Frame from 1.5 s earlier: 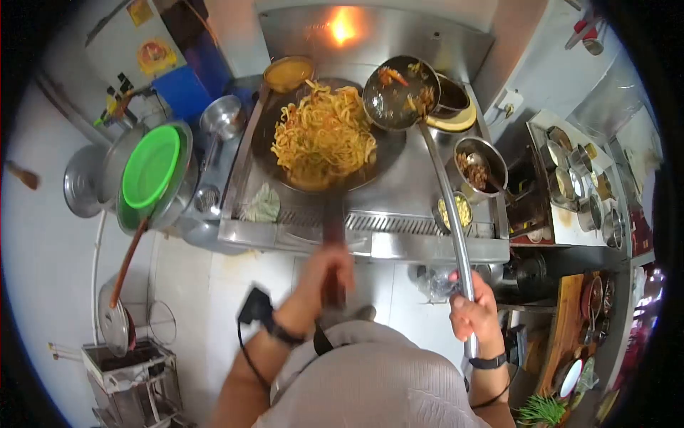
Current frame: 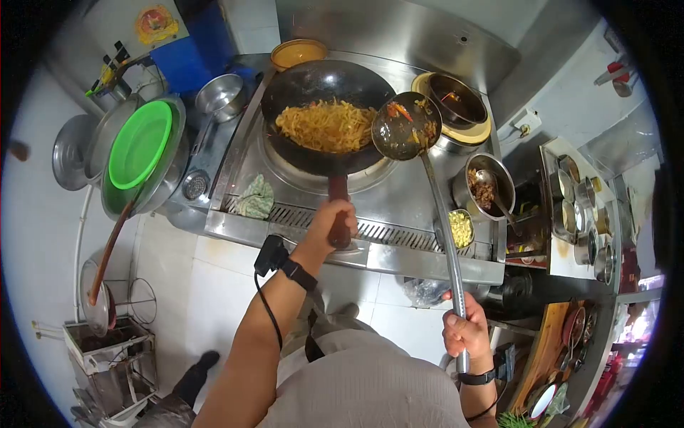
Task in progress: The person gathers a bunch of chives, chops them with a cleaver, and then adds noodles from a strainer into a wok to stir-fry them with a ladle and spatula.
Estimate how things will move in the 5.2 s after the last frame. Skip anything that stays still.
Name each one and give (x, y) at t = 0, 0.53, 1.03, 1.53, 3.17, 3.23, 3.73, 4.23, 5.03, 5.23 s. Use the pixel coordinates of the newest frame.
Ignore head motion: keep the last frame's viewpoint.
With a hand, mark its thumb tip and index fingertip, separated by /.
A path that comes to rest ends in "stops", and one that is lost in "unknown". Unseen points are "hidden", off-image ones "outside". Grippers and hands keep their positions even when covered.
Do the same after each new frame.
long-handled steel ladle: (434, 190) (398, 121) (329, 136) (374, 101) (373, 143) (379, 158) hidden hidden hidden hidden
stir-fried yellow noodles: (326, 125) (310, 111) (304, 112) (327, 108) (327, 108) (327, 108) hidden hidden hidden hidden
left hand: (348, 206)/(349, 202) (302, 261)/(299, 254) (288, 265)/(294, 261) (280, 258)/(282, 257) (293, 253)/(290, 253) (311, 252)/(307, 252) (422, 329)/(419, 328) (466, 424)/(463, 423) outside outside
right hand: (450, 318)/(447, 297) (417, 181)/(419, 184) (344, 166)/(351, 170) (387, 150)/(393, 143) (385, 212)/(388, 209) (391, 251)/(403, 239) (439, 400)/(439, 395) outside outside outside

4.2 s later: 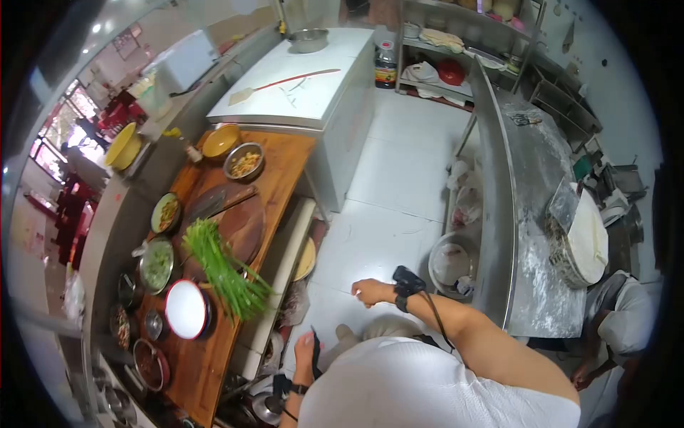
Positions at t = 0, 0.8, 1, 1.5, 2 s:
left hand: (315, 339)/(317, 337) (414, 127)/(416, 128) (416, 97)/(418, 98) (409, 46)/(408, 46) (370, 21)/(366, 19)
right hand: (363, 300)/(356, 297) (435, 139)/(434, 139) (437, 115)/(436, 116) (429, 59)/(427, 60) (383, 24)/(380, 25)

